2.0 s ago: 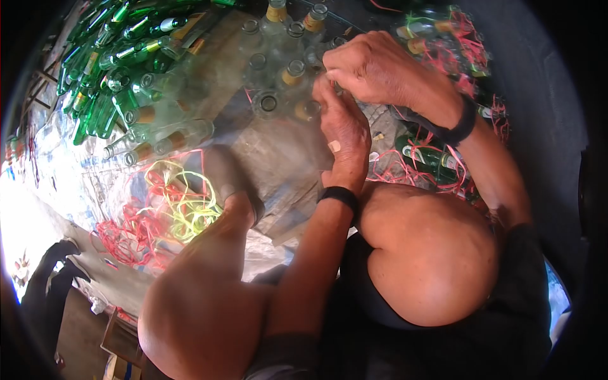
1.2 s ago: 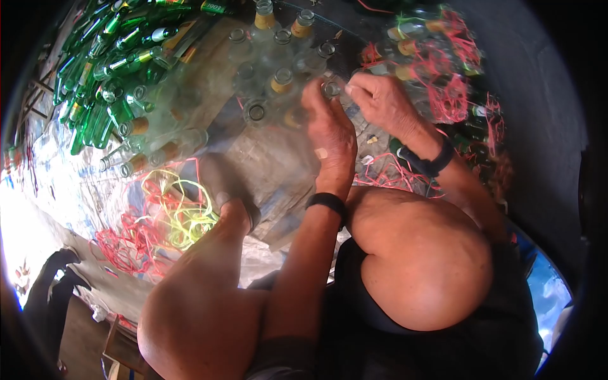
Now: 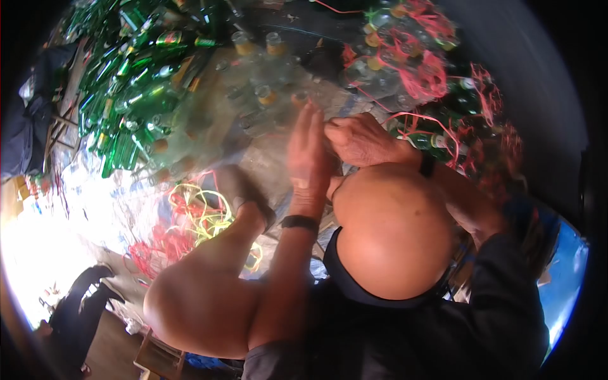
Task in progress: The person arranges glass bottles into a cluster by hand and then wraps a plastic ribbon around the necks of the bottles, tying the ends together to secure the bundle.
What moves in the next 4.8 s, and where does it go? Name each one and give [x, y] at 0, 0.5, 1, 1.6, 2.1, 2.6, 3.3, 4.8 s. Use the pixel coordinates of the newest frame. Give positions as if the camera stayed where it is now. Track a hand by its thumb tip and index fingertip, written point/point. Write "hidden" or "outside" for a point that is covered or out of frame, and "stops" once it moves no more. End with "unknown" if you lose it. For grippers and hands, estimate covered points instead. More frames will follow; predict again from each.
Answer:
red plastic ribbon: [321, 123] [334, 132] [346, 115] [249, 109] [223, 107] [228, 99] [231, 96] [230, 104]
left hand: [313, 131]/[312, 107] [314, 127]/[314, 115] [304, 121]/[303, 118] [266, 137]/[285, 135] [248, 132]/[268, 133] [246, 130]/[265, 133] [248, 131]/[264, 130] [304, 100]/[287, 90]
right hand: [332, 138]/[330, 130] [364, 141]/[375, 144] [419, 119]/[424, 126] [258, 85]/[267, 80] [210, 77]/[217, 65] [219, 52]/[227, 42] [252, 29]/[264, 29] [307, 70]/[308, 70]

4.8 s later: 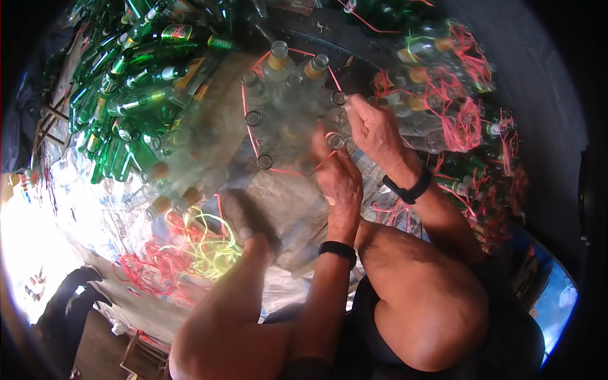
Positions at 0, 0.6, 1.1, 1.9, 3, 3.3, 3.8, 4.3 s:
left hand: [340, 140]/[321, 123] [338, 142]/[321, 124] [337, 141]/[318, 123] [340, 140]/[320, 125] [343, 149]/[339, 141] [339, 143]/[338, 143] [338, 147]/[334, 133] [339, 141]/[323, 126]
right hand: [350, 105]/[351, 106] [358, 117]/[353, 103] [367, 132]/[362, 118] [360, 150]/[354, 134] [336, 165]/[332, 159] [323, 139]/[320, 139] [328, 129]/[331, 120] [341, 126]/[347, 125]

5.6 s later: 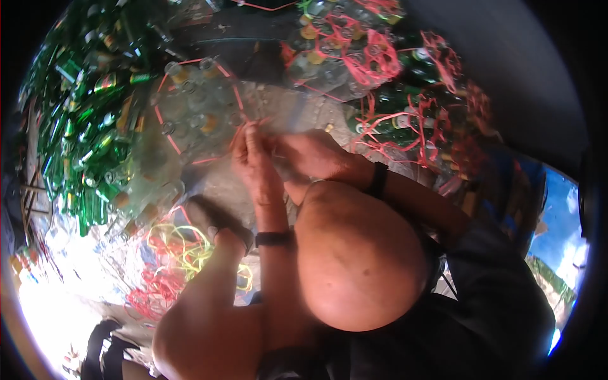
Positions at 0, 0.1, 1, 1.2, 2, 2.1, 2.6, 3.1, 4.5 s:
left hand: [251, 125]/[258, 121] [248, 125]/[254, 121] [242, 126]/[250, 121] [242, 125]/[245, 123] [235, 146]/[240, 148] [234, 147]/[240, 149] [234, 147]/[243, 150] [230, 147]/[242, 149] [231, 144]/[240, 137]
right hand: [283, 147]/[277, 143] [306, 155]/[309, 152] [374, 192]/[373, 183] [317, 149]/[308, 146] [236, 131]/[231, 132] [236, 132]/[229, 131] [236, 132]/[234, 131] [230, 137]/[221, 133] [220, 115]/[218, 119]

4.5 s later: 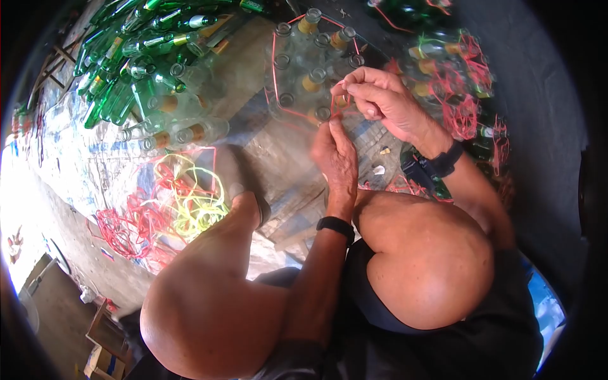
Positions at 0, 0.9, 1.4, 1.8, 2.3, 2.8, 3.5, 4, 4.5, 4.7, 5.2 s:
left hand: [334, 115]/[340, 114] [337, 112]/[345, 110] [339, 114]/[345, 117] [340, 112]/[346, 118] [339, 113]/[346, 123] [336, 120]/[343, 121] [332, 125]/[333, 119] [330, 127]/[333, 120] [333, 125]/[334, 126] [334, 127]/[333, 134] [326, 112]/[323, 120]
right hand: [353, 84]/[345, 86] [342, 91]/[324, 82] [336, 86]/[322, 83] [320, 74]/[322, 71] [316, 74]/[311, 68] [312, 78]/[307, 69] [316, 83]/[304, 71] [320, 83]/[303, 61] [341, 97]/[309, 68] [337, 91]/[311, 70] [333, 97]/[313, 78]

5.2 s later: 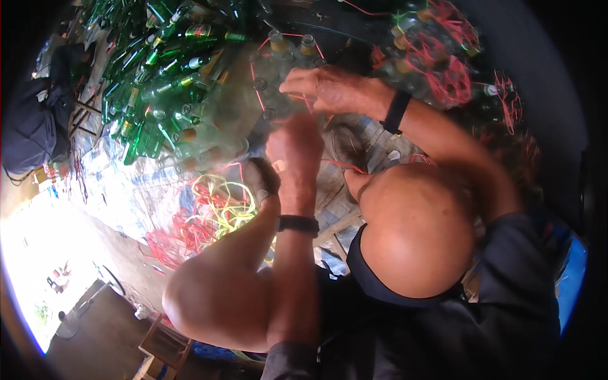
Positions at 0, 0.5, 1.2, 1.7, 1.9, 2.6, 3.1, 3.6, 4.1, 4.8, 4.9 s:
left hand: [303, 114]/[305, 121] [286, 103]/[286, 108] [288, 117]/[287, 116] [293, 123]/[292, 121] [294, 124]/[293, 124] [291, 126]/[294, 125] [290, 120]/[293, 123] [289, 118]/[294, 122] [290, 117]/[297, 119] [293, 115]/[299, 114] [294, 116]/[300, 115]
right hand: [312, 100]/[288, 89] [309, 99]/[286, 88] [308, 99]/[285, 88] [312, 100]/[282, 89] [313, 101]/[281, 89] [302, 105]/[290, 110] [306, 111]/[295, 118] [299, 108]/[294, 107] [302, 97]/[300, 92] [309, 79]/[310, 74] [307, 78]/[308, 74]

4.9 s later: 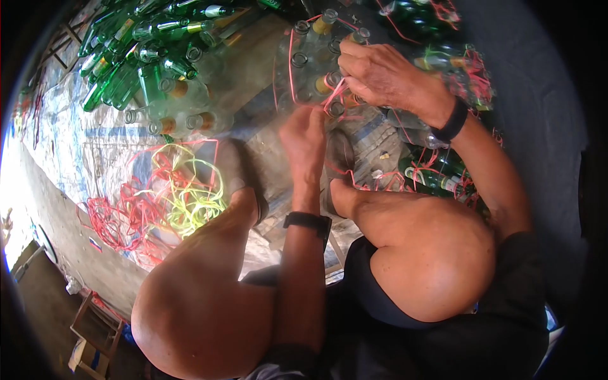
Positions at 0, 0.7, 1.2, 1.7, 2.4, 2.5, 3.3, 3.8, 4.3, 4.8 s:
red plastic ribbon: [292, 82] [291, 81] [288, 82] [288, 81] [289, 80] [290, 78] [295, 47] [292, 50] [290, 75] [289, 77]
left hand: [319, 107]/[322, 108] [319, 106]/[323, 100] [314, 106]/[317, 105] [303, 107]/[301, 106] [296, 108]/[290, 107] [296, 108]/[290, 105] [295, 77]/[291, 77] [291, 81]/[284, 79] [290, 85]/[286, 89] [289, 86]/[292, 91]
right hand: [357, 75]/[360, 70] [337, 61]/[341, 60] [334, 66]/[333, 65] [322, 105]/[330, 90] [328, 98]/[331, 85] [326, 98]/[330, 86] [325, 99]/[327, 85] [326, 100]/[327, 81] [331, 114]/[336, 98] [329, 112]/[333, 99]

